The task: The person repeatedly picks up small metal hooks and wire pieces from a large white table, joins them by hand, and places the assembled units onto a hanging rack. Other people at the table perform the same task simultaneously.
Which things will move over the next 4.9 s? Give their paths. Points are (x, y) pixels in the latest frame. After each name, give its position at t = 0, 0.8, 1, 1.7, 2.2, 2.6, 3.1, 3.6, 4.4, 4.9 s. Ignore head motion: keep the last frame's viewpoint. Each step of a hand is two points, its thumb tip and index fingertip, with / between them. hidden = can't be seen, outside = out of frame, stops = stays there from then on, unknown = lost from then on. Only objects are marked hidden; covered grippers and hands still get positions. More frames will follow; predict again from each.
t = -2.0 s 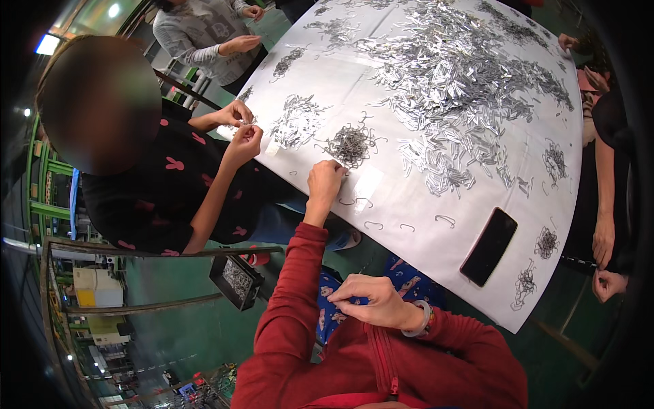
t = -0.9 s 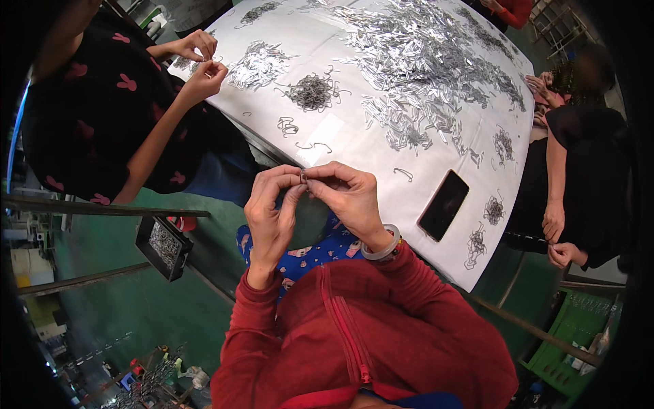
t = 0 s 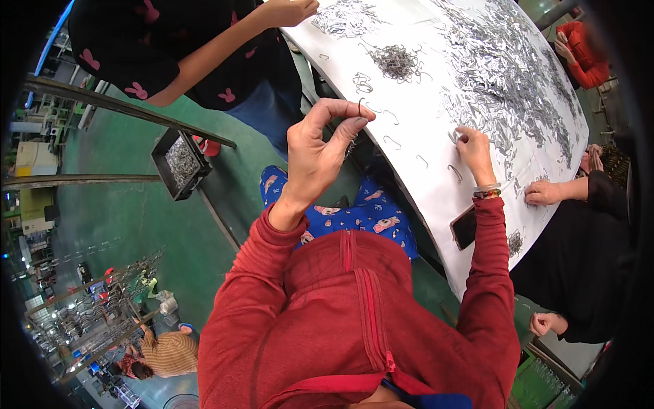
chain of wire hooks and metal tabs: (354, 138) (377, 141) (378, 146) (382, 154) (381, 150) (363, 164) (358, 162) (366, 139) (358, 142) (367, 100)
tangled clump of wire hooks: (395, 62) (395, 62) (395, 62) (395, 62) (392, 83) (397, 64) (407, 43) stops
left hand: (360, 120)/(359, 113) (369, 145)/(368, 139) (368, 153)/(367, 146) (399, 82)/(393, 81) (376, 65)/(376, 61) (404, 21)/(405, 23) (371, 47)/(371, 47) (369, 126)/(370, 120) (349, 107)/(351, 102) (360, 94)/(362, 87)
right hand: (460, 139)/(456, 129) (387, 122)/(381, 109) (382, 137)/(380, 127) (388, 159)/(385, 147) (397, 141)/(394, 127) (376, 163)/(371, 153) (363, 162)/(358, 150) (378, 128)/(375, 114) (379, 118)/(381, 96) (451, 136)/(448, 130)

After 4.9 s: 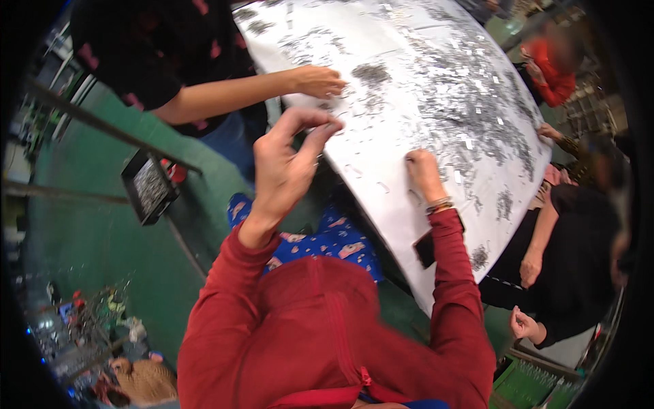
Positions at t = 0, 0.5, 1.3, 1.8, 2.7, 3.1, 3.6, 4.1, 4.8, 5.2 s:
chain of wire hooks and metal tabs: (332, 133) (349, 148) (342, 200) (330, 198) (285, 122) (154, 289) hidden (75, 369) (60, 358) hidden
left hand: (325, 128)/(327, 121) (341, 152)/(341, 147) (331, 140)/(330, 137) (340, 103)/(339, 101) (297, 129)/(290, 120) unknown
right hand: (412, 162)/(409, 157) (372, 137)/(369, 121) (358, 203)/(360, 195) (370, 160)/(367, 151) (315, 114)/(305, 98) (352, 24)/outside (303, 147)/(300, 144) (309, 147)/(305, 142) (314, 153)/(310, 148) (320, 154)/(315, 152)

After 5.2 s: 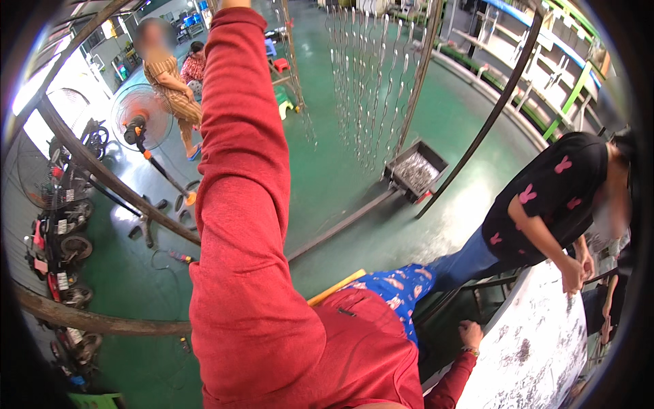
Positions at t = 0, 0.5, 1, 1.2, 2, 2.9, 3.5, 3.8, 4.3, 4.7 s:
shorter chain of wire hooks and metal tabs: hidden hidden hidden outside outside (477, 379) (483, 372) (481, 377) (480, 387) (481, 396)
left hand: outside (446, 268)/(462, 261) (479, 343)/(481, 342) (484, 344)/(486, 342) (455, 379)/(458, 383) (476, 377)/(477, 376) (480, 373)/(480, 373) (478, 376)/(479, 375) (477, 380)/(480, 381) (477, 380)/(488, 380)
right hand: (460, 328)/(461, 324) (493, 388)/(498, 388) outside outside outside (471, 383)/(477, 383) (461, 408)/(461, 406) (465, 406)/(469, 404) (484, 392)/(490, 390) (481, 399)/(484, 400)

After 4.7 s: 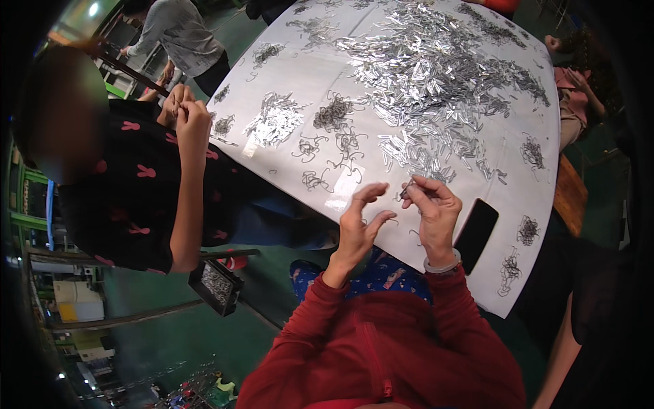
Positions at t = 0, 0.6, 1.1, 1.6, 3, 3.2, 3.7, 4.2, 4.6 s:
shorter chain of wire hooks and metal tabs: (405, 191) (401, 191) (363, 206) (309, 242) (344, 266) (345, 272) (338, 263) (324, 247) (321, 258)
left hand: (383, 204)/(379, 187) (348, 159)/(348, 155) (356, 206)/(354, 202) (307, 244)/(306, 242) (315, 214)/(318, 206) (322, 197)/(327, 192) (310, 184)/(311, 179) (322, 251)/(319, 250) (313, 257)/(311, 253)
right hand: (410, 190)/(411, 177) (405, 186)/(404, 174) (370, 212)/(368, 199) (424, 171)/(424, 168) (346, 266)/(343, 258) (347, 272)/(343, 266) (339, 263)/(335, 256) (333, 254)/(328, 246) (376, 224)/(368, 212)

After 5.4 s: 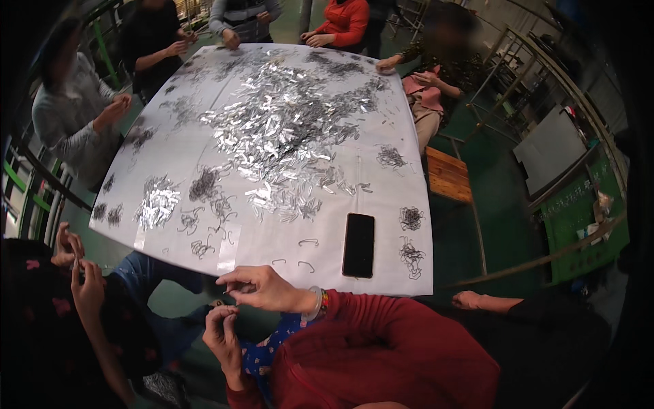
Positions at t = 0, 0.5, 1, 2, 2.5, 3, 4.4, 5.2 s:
shorter chain of wire hooks and metal tabs: (223, 305) (235, 304) (250, 307) (226, 309) (229, 317) (241, 296) (247, 324) (239, 310)
left hand: (227, 313)/(228, 311) (236, 308)/(227, 300) (209, 249)/(207, 249) (221, 309)/(219, 308) (220, 318)/(219, 316) (242, 308)/(238, 304) (198, 236)/(198, 232) (202, 217)/(197, 212)
right hand: (235, 290)/(222, 279) (241, 305)/(233, 297) (251, 304)/(243, 299) (243, 302)/(231, 293) (307, 205)/(303, 204) (248, 283)/(240, 277) (252, 323)/(244, 320) (234, 294)/(228, 289)

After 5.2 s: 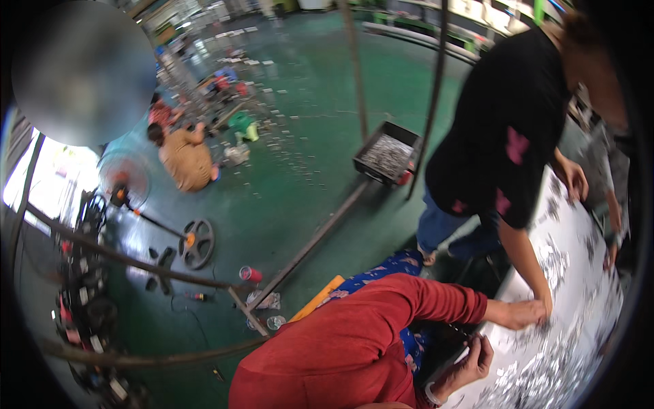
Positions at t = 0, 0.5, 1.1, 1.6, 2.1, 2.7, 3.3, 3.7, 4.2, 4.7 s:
shorter chain of wire hooks and metal tabs: (462, 333) hidden hidden hidden (476, 320) (472, 329) (475, 330) (469, 333) (460, 344) (464, 344)
left hand: (531, 324)/(536, 321) (509, 319)/(507, 311) (510, 313)/(507, 314) (472, 309)/(479, 311) (480, 306)/(482, 306) (477, 317)/(478, 320) (466, 324)/(466, 326) (461, 329)/(467, 326) (499, 329)/(500, 325) (480, 333)/(484, 333)
right hand: (478, 339)/(483, 335) (498, 323)/(504, 316) (498, 318)/(501, 309) outside (475, 406)/(482, 401) (489, 374)/(492, 370) (477, 337)/(485, 332) (471, 339)/(479, 337) (458, 346)/(466, 342) (461, 347)/(470, 344)

